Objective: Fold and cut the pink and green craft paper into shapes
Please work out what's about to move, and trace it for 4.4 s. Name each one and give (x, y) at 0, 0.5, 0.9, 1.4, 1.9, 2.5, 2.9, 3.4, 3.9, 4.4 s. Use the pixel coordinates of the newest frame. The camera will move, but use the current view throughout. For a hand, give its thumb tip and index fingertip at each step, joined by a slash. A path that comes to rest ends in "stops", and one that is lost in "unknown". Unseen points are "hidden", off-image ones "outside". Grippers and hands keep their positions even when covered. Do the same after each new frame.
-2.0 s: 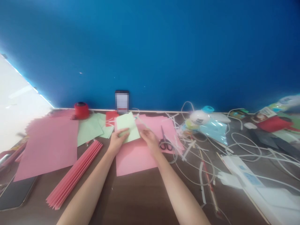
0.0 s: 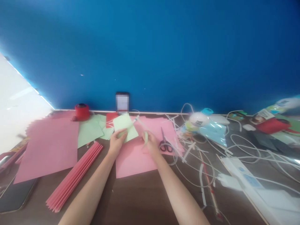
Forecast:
light green paper sheet: (126, 128) (126, 127) (127, 128) (135, 131) (132, 147) stops
narrow green paper strip: (146, 137) (149, 133) (151, 129) stops
left hand: (127, 133)/(125, 129) (128, 133)/(127, 130) (128, 134)/(127, 129) (121, 131)/(122, 123) (131, 140)/(133, 137) (132, 140)/(131, 141) (132, 140)/(131, 141) (132, 138)/(131, 140) stops
right hand: (142, 134)/(143, 135) (155, 132)/(158, 126) (142, 138)/(138, 132) (147, 131)/(148, 132) (142, 134)/(142, 137) stops

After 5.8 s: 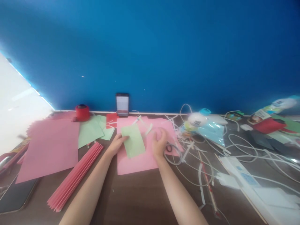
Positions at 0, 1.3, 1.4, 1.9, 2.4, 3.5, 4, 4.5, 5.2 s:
light green paper sheet: (133, 141) (121, 126) (117, 125) (119, 126) (117, 126) (123, 127) (127, 129) (136, 137) (136, 140)
narrow green paper strip: (149, 129) (147, 131) (145, 133) (140, 130) (131, 134) (138, 140) (138, 140) hidden hidden
left hand: (129, 137)/(131, 134) (113, 129)/(112, 128) (109, 129)/(107, 129) (110, 130)/(107, 129) (108, 131)/(105, 129) (112, 130)/(109, 128) (116, 130)/(116, 128) (123, 131)/(126, 129) (125, 132)/(127, 133)
right hand: (156, 132)/(157, 129) (154, 132)/(152, 130) (150, 133)/(150, 131) (146, 137)/(141, 136) (139, 146)/(133, 146) (147, 136)/(144, 135) (152, 136)/(148, 133) (148, 132)/(148, 130) (148, 133)/(148, 131)

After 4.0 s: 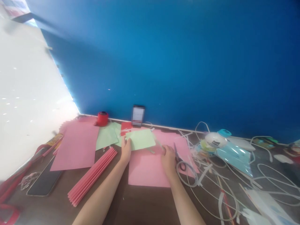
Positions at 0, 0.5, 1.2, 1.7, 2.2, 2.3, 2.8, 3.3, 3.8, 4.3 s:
light green paper sheet: (141, 139) (149, 148) (149, 152) (150, 154) (149, 154) (148, 154) (150, 153) (149, 154) (149, 153) (148, 157)
left hand: (131, 139)/(131, 136) (138, 140)/(140, 139) (139, 142)/(140, 143) (138, 143)/(141, 143) (138, 142)/(140, 143) (138, 141)/(140, 143) (141, 142)/(141, 141) (141, 142)/(141, 143) (142, 142)/(141, 142) (144, 145)/(142, 144)
right hand: (165, 151)/(161, 146) (161, 146)/(162, 144) (162, 146)/(161, 145) (164, 148)/(162, 148) (163, 149)/(162, 149) (162, 149)/(161, 150) (163, 144)/(160, 144) (160, 145)/(159, 145) (159, 146)/(158, 145) (158, 147)/(157, 146)

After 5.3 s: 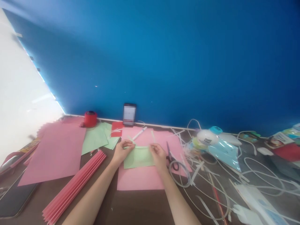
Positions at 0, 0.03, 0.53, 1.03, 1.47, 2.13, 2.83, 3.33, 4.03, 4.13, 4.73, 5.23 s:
light green paper sheet: (139, 157) (139, 157) (139, 156) (139, 155) (141, 153) (138, 149) (137, 153) (141, 139) stops
left hand: (135, 145)/(133, 144) (134, 145)/(132, 143) (134, 146)/(132, 142) (133, 145)/(131, 141) (133, 145)/(132, 141) (126, 139)/(129, 139) (129, 141)/(128, 138) (130, 144)/(130, 137) (132, 144)/(133, 143) (133, 145)/(133, 143) (131, 144)/(131, 142) (129, 142)/(129, 140)

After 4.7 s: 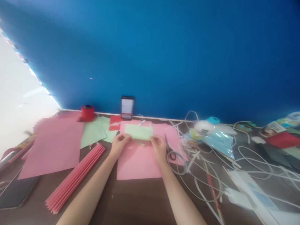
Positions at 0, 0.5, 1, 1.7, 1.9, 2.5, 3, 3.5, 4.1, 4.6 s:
left hand: (130, 136)/(130, 135) (128, 135)/(127, 133) (128, 136)/(128, 134) (130, 136)/(130, 136) (130, 136)/(130, 137) (132, 138)/(129, 133) (130, 137)/(122, 127) (131, 137)/(124, 128) (133, 137)/(129, 131) (135, 139)/(129, 129)
right hand: (151, 137)/(152, 137) (148, 139)/(149, 136) (148, 138)/(148, 136) (148, 139)/(148, 138) (147, 139)/(148, 140) (149, 138)/(152, 136) (148, 138)/(151, 133) (146, 138)/(147, 137) (145, 138)/(146, 137) (140, 141)/(142, 135)

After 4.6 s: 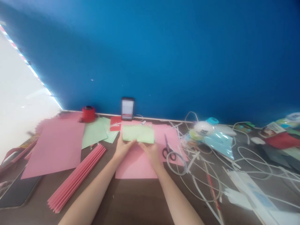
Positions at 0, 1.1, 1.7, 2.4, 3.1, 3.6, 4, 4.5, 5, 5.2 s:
left hand: (135, 140)/(130, 130) (134, 137)/(133, 137) (132, 136)/(131, 137) (129, 134)/(129, 135) (128, 136)/(126, 134) (128, 135)/(127, 133) (129, 135)/(128, 132) (131, 137)/(130, 134) stops
right hand: (140, 142)/(143, 136) (147, 138)/(146, 143) (150, 137)/(150, 140) (155, 140)/(156, 134) (145, 142)/(145, 138) (145, 142)/(145, 139) (146, 140)/(146, 140) (146, 140)/(147, 142) (145, 140)/(148, 143) (145, 140)/(149, 143)

